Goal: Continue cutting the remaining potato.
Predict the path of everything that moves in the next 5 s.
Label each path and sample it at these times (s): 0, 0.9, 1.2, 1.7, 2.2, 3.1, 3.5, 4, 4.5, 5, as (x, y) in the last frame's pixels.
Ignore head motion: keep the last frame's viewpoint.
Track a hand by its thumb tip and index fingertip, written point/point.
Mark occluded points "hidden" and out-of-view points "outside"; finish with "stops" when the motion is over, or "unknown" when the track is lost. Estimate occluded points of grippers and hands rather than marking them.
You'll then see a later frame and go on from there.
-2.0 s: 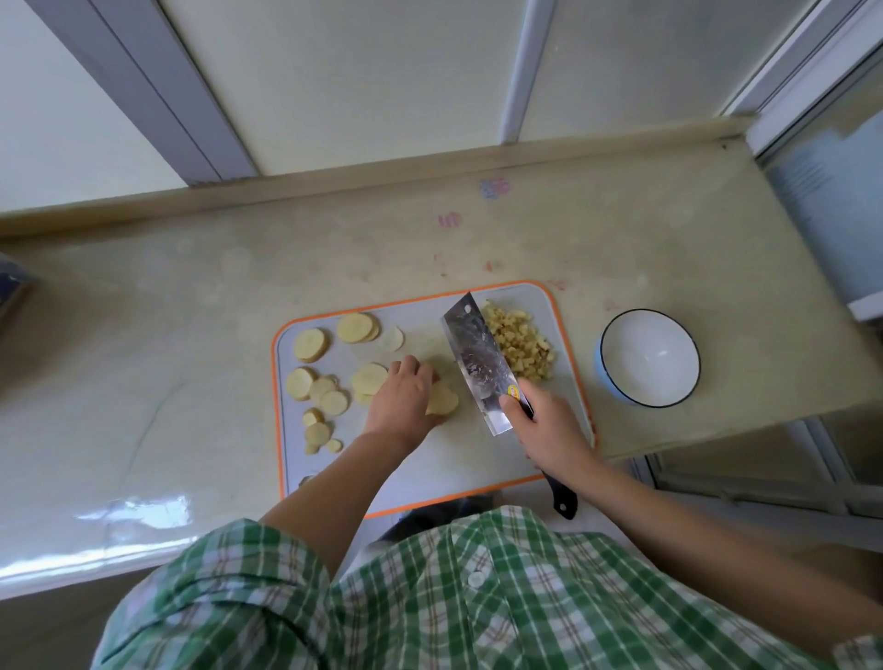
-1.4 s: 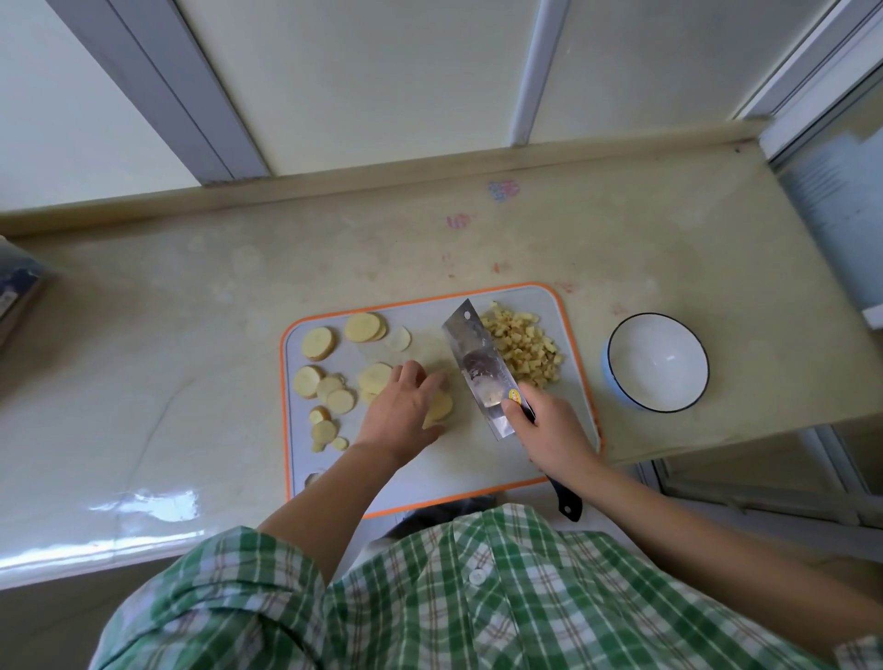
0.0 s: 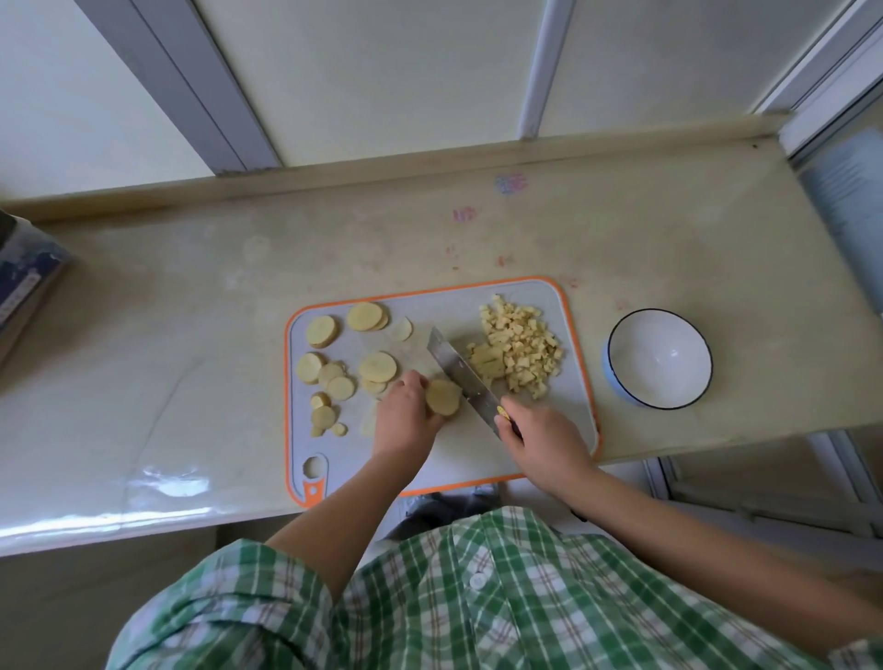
cleaver with black handle: (469, 387) (445, 367) (433, 360) (469, 361) (484, 354) (467, 361) (465, 369) (457, 369) (460, 367) (449, 368)
left hand: (437, 412)/(423, 387) (428, 371)/(443, 381) (418, 362)/(431, 372) (428, 397)/(408, 390) (442, 392)/(432, 381) (443, 385)/(432, 386) (443, 387)/(435, 385) (445, 381)/(435, 385) stops
right hand: (500, 412)/(515, 425) (478, 392)/(471, 353) (468, 421)/(474, 354) (495, 413)/(498, 419) (509, 407)/(511, 410) (502, 405)/(507, 408) (495, 410)/(496, 408) (482, 416)/(483, 408) (490, 411)/(492, 408) (475, 416)/(476, 406)

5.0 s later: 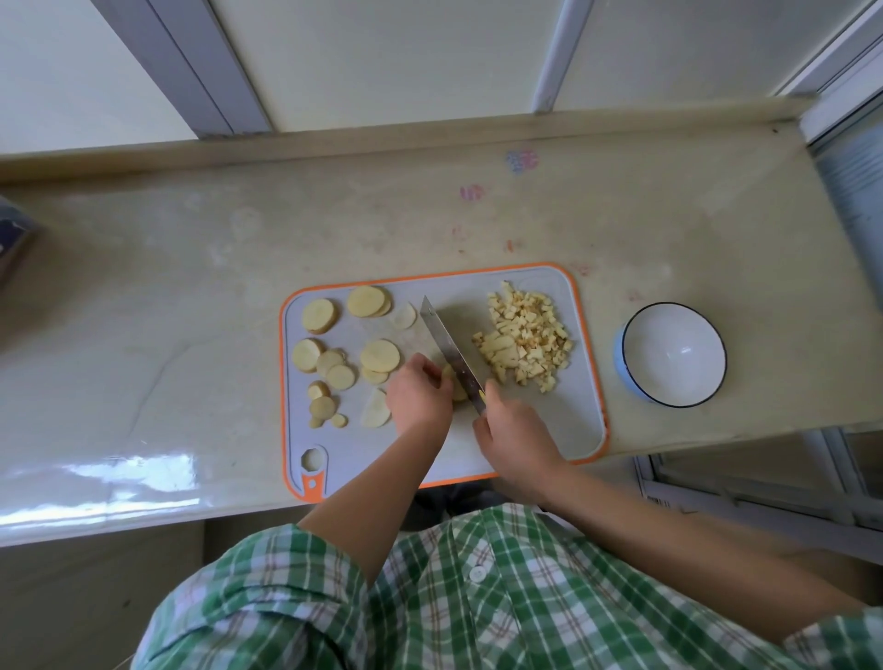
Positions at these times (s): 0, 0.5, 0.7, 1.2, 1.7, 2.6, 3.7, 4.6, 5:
cleaver with black handle: (457, 359) (463, 362) (459, 365) (462, 355) (455, 373) (521, 330) (469, 366) (466, 371) (464, 357)
stack of potato slices: (454, 383) (453, 387) (452, 387) (454, 386) (462, 381) (475, 382) (450, 386) stops
left hand: (447, 369)/(441, 376) (440, 383)/(438, 385) (438, 385)/(439, 386) (440, 382)/(440, 385) (435, 387)/(441, 389) (438, 397)/(484, 362) (444, 404)/(422, 380) (458, 395)/(450, 366) (458, 396)/(445, 368)
right hand: (483, 410)/(484, 400) (497, 407)/(501, 408) (490, 411)/(494, 411) (491, 398)/(490, 397) (488, 416)/(489, 414) (535, 371)/(539, 378) (502, 412)/(498, 390) (498, 415)/(500, 413) (492, 401)/(494, 398)

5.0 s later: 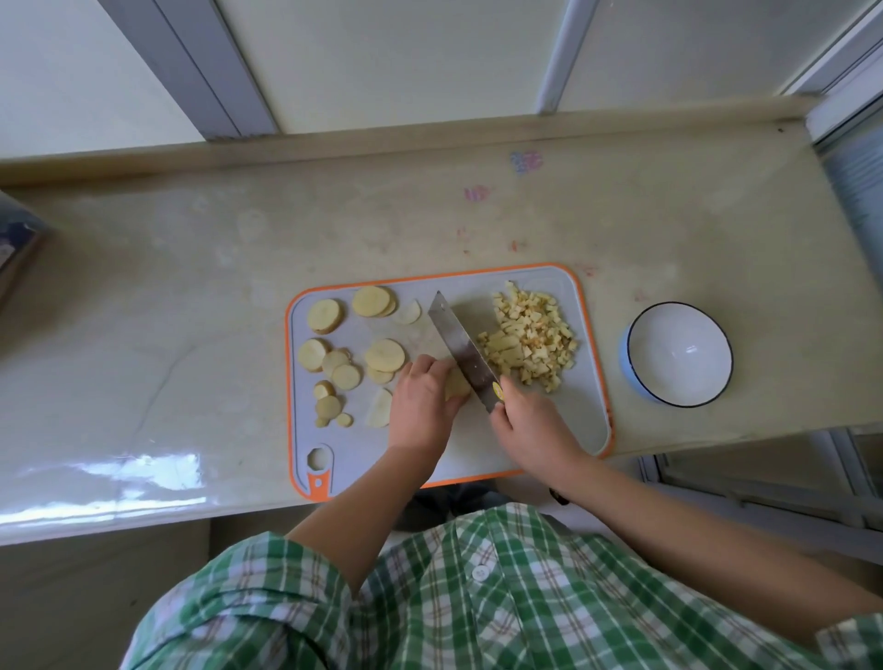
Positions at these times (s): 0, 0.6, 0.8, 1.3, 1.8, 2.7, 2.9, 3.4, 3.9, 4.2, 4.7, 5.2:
cleaver with black handle: (469, 356) (468, 371) (463, 370) (469, 368) (460, 371) (459, 377) (452, 370) (458, 376) (454, 378) (455, 370) (460, 393) (484, 381)
stack of potato slices: (457, 383) (452, 383) (452, 384) (450, 385) (449, 387) (451, 389) (454, 387) (447, 392) (452, 388) (445, 391) (464, 370) (496, 357)
left hand: (463, 396)/(450, 368) (456, 400)/(441, 386) (457, 399)/(441, 384) (451, 393)/(434, 379) (451, 397)/(438, 395) (443, 387)/(435, 393) (443, 386)/(436, 394) (436, 386)/(435, 392) (440, 386)/(444, 395) (430, 387)/(439, 391) (398, 380)/(400, 380) (453, 383)/(452, 382)
right hand: (497, 400)/(498, 398) (504, 413)/(510, 416) (495, 415)/(499, 412) (505, 409)/(510, 411) (491, 417)/(492, 411) (489, 419)/(490, 413) (482, 415)/(483, 407) (494, 419)/(499, 420) (480, 419)/(482, 412) (486, 411)/(487, 394) (492, 428)/(491, 423) (514, 423)/(519, 426)

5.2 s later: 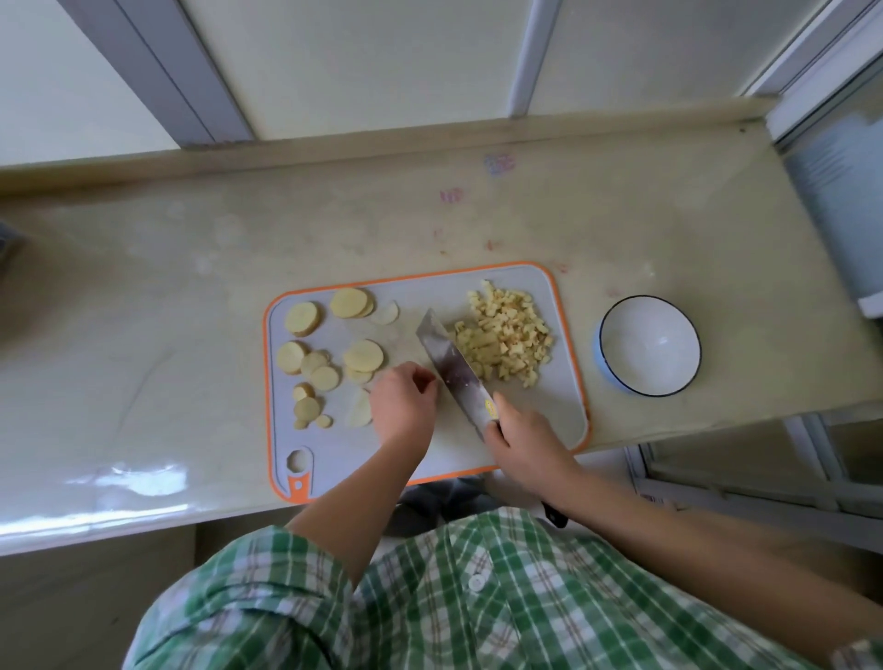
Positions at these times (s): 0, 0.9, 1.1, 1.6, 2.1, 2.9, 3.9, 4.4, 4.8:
cleaver with black handle: (461, 377) (484, 362) (462, 370) (481, 345) (457, 315) (462, 324) (470, 370) (455, 382) (462, 375)
stack of potato slices: (350, 303) (350, 303) (350, 303) (350, 303) (360, 305) (362, 314) (428, 383) (425, 389) (439, 382)
left hand: (432, 381)/(430, 381) (391, 366)/(397, 364) (399, 364)/(405, 364) (356, 346)/(355, 340) (353, 316)/(358, 281) (377, 325)/(361, 293) (438, 404)/(404, 375) (436, 403)/(412, 376) (438, 394)/(425, 368)
right hand: (491, 418)/(496, 421) (509, 401)/(511, 404) (494, 411)/(499, 414) (502, 383)/(504, 385) (474, 346)/(477, 343) (482, 361)/(480, 363) (503, 410)/(510, 414) (493, 419)/(490, 411) (497, 420)/(499, 421)

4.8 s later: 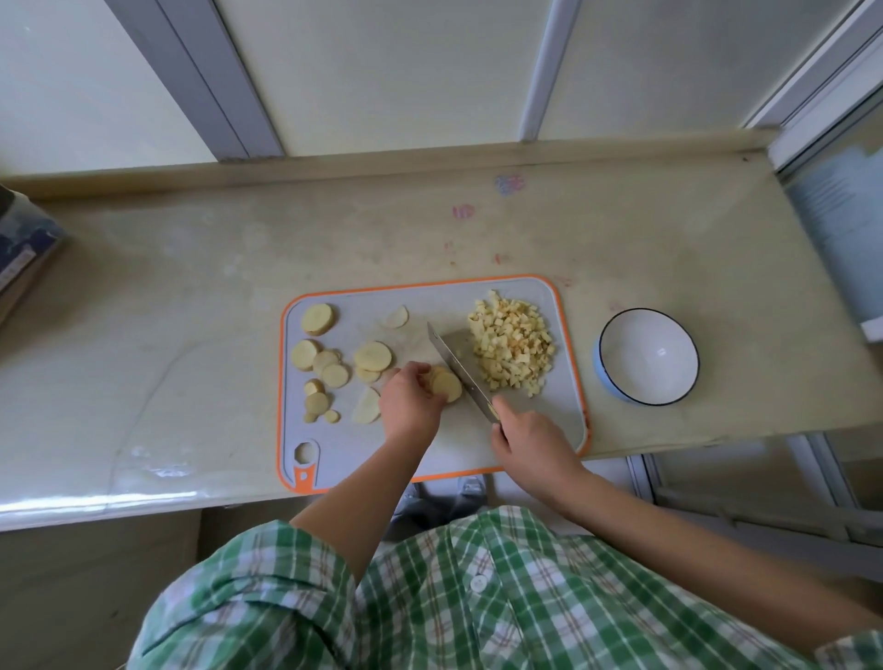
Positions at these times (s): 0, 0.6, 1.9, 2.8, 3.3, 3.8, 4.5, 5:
cleaver with black handle: (465, 376) (468, 375) (455, 366) (450, 367) (452, 372) (442, 369) (446, 382) (437, 378)
left hand: (441, 395)/(431, 370) (452, 398)/(436, 365) (436, 380)/(433, 378) (433, 380)/(430, 377) (433, 381)/(432, 383) (434, 380)/(431, 383) (426, 389)/(426, 393) (425, 385)/(427, 395)
right hand: (498, 420)/(499, 421) (497, 414)/(501, 417) (484, 407)/(490, 412) (480, 406)/(481, 408) (481, 414)/(483, 411) (470, 409)/(471, 398) (478, 417)/(477, 402) (467, 416)/(467, 393)

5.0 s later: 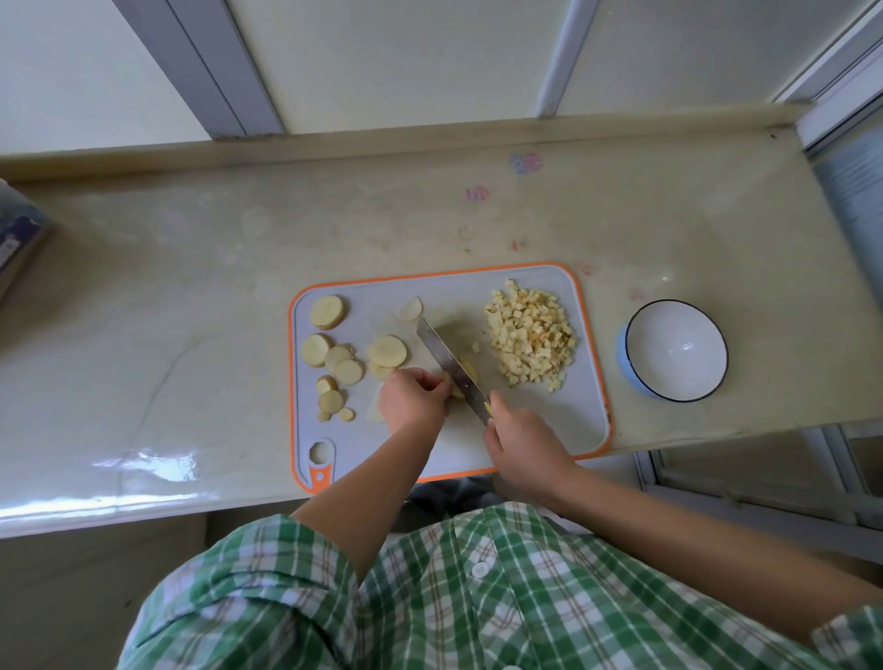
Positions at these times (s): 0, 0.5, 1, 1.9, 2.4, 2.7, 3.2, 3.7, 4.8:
cleaver with black handle: (457, 374) (512, 339) (497, 360) (496, 356) (489, 357) (483, 359) (488, 352) (478, 358) (469, 360)
left hand: (443, 381)/(446, 392) (437, 394)/(473, 358) (441, 406)/(435, 377) (470, 384)/(458, 353) (468, 382)/(457, 365) (469, 382)/(460, 370) (470, 378)/(455, 351) (458, 380)/(454, 373) (453, 375)/(454, 378)
right hand: (488, 414)/(487, 390) (532, 378)/(539, 391) (527, 398)/(531, 401) (526, 397)/(532, 402) (519, 395)/(525, 401) (510, 404)/(507, 396) (518, 392)/(525, 397) (506, 402)/(503, 386) (498, 404)/(497, 392)

